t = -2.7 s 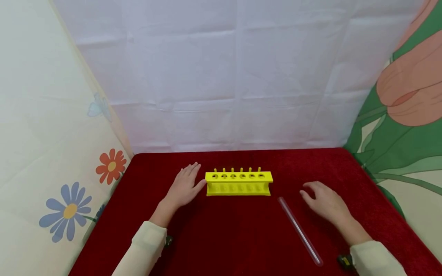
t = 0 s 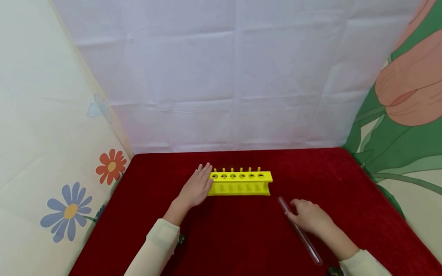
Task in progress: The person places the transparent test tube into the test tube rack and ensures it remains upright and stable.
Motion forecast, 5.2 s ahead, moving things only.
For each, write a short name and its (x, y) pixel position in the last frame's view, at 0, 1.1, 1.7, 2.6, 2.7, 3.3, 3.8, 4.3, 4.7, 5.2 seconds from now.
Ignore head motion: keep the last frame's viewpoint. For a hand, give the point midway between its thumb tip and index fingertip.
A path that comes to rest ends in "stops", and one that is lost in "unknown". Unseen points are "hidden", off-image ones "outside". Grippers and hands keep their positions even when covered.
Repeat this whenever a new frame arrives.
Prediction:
transparent test tube: (300, 231) (300, 230) (301, 229) (300, 217) (300, 216) (295, 205) (291, 197) (285, 191) (283, 188) (281, 184)
right hand: (298, 210) (300, 220) (303, 219) (302, 208) (302, 207) (299, 197) (297, 188) (292, 183) (290, 180) (288, 177)

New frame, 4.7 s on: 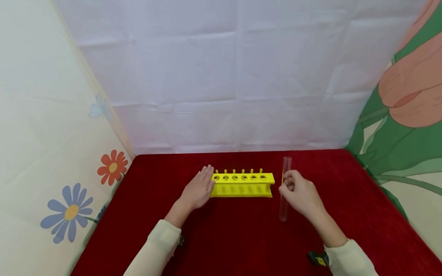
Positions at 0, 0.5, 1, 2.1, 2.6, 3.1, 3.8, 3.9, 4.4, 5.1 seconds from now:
transparent test tube: (285, 189) (283, 186) (280, 183) (274, 181) (272, 180) (271, 179) (269, 178) (269, 178) (267, 176) (262, 174)
right hand: (292, 182) (291, 179) (289, 176) (282, 173) (280, 172) (279, 170) (278, 170) (278, 170) (275, 168) (270, 167)

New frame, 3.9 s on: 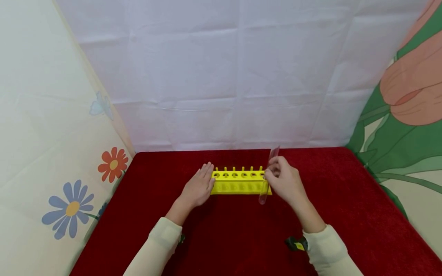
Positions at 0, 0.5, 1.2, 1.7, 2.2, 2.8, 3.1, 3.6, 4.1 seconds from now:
transparent test tube: (269, 176) (266, 174) (262, 172) (258, 170) (255, 168) (253, 165) (251, 165) (248, 163) (246, 162)
right hand: (278, 168) (275, 166) (270, 165) (267, 163) (262, 160) (258, 159) (257, 158) (254, 157) (251, 156)

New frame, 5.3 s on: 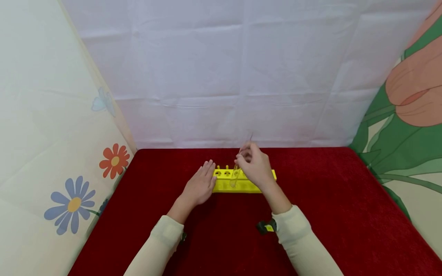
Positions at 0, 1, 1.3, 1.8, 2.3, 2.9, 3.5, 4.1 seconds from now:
transparent test tube: (241, 159) (234, 155) (231, 154) (228, 153) (225, 152) (222, 154) (219, 157) (219, 159)
right hand: (247, 154) (240, 149) (238, 147) (235, 146) (232, 146) (228, 149) (225, 152) (225, 154)

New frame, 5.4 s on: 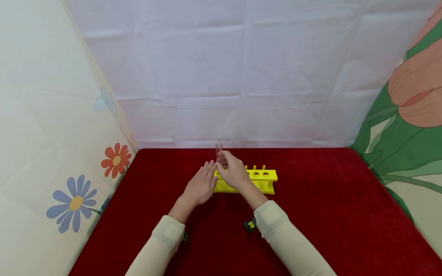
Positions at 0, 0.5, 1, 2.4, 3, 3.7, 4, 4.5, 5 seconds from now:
right hand: (226, 160) (225, 162) (225, 163) (225, 165) (226, 166) (226, 165) (228, 165) (234, 165) (242, 166)

